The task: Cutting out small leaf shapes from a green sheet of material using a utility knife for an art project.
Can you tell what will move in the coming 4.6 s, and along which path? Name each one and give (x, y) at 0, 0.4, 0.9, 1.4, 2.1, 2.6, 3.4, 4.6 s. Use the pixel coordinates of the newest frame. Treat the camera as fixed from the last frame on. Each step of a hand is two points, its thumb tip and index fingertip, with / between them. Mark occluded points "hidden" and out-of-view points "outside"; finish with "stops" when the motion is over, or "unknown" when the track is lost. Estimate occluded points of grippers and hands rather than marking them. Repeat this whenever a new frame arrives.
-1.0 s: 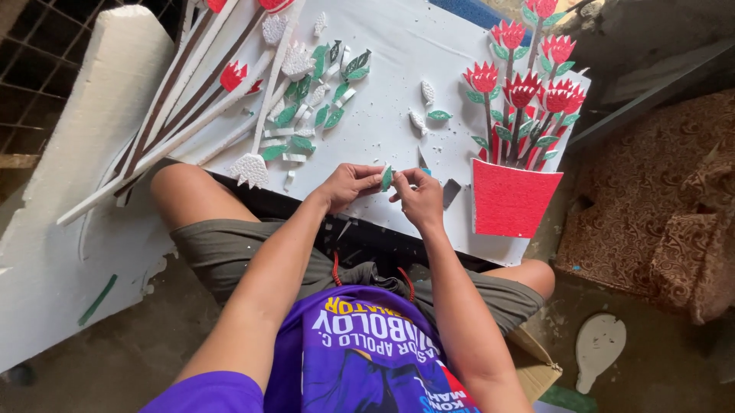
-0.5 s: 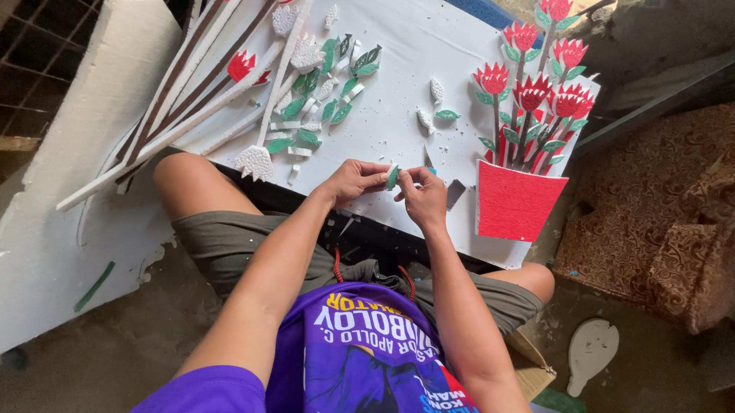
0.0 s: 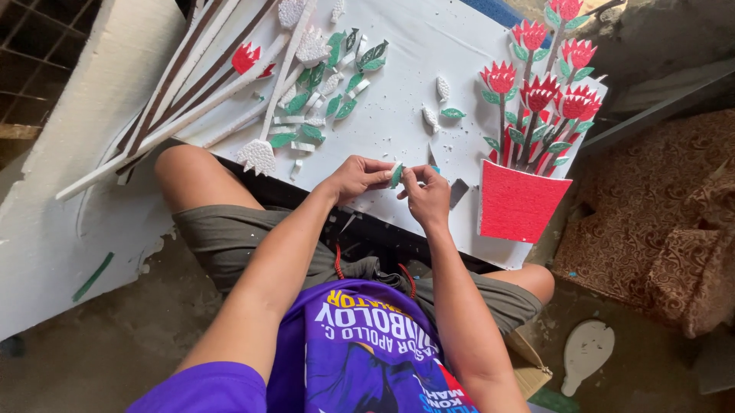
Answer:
right hand: (408, 170)/(403, 173) (406, 171)/(402, 175) (403, 178)/(401, 182) (402, 184)/(399, 186) (405, 173)/(401, 176) (403, 173)/(400, 177) (400, 184)/(398, 188) (402, 180)/(400, 186)

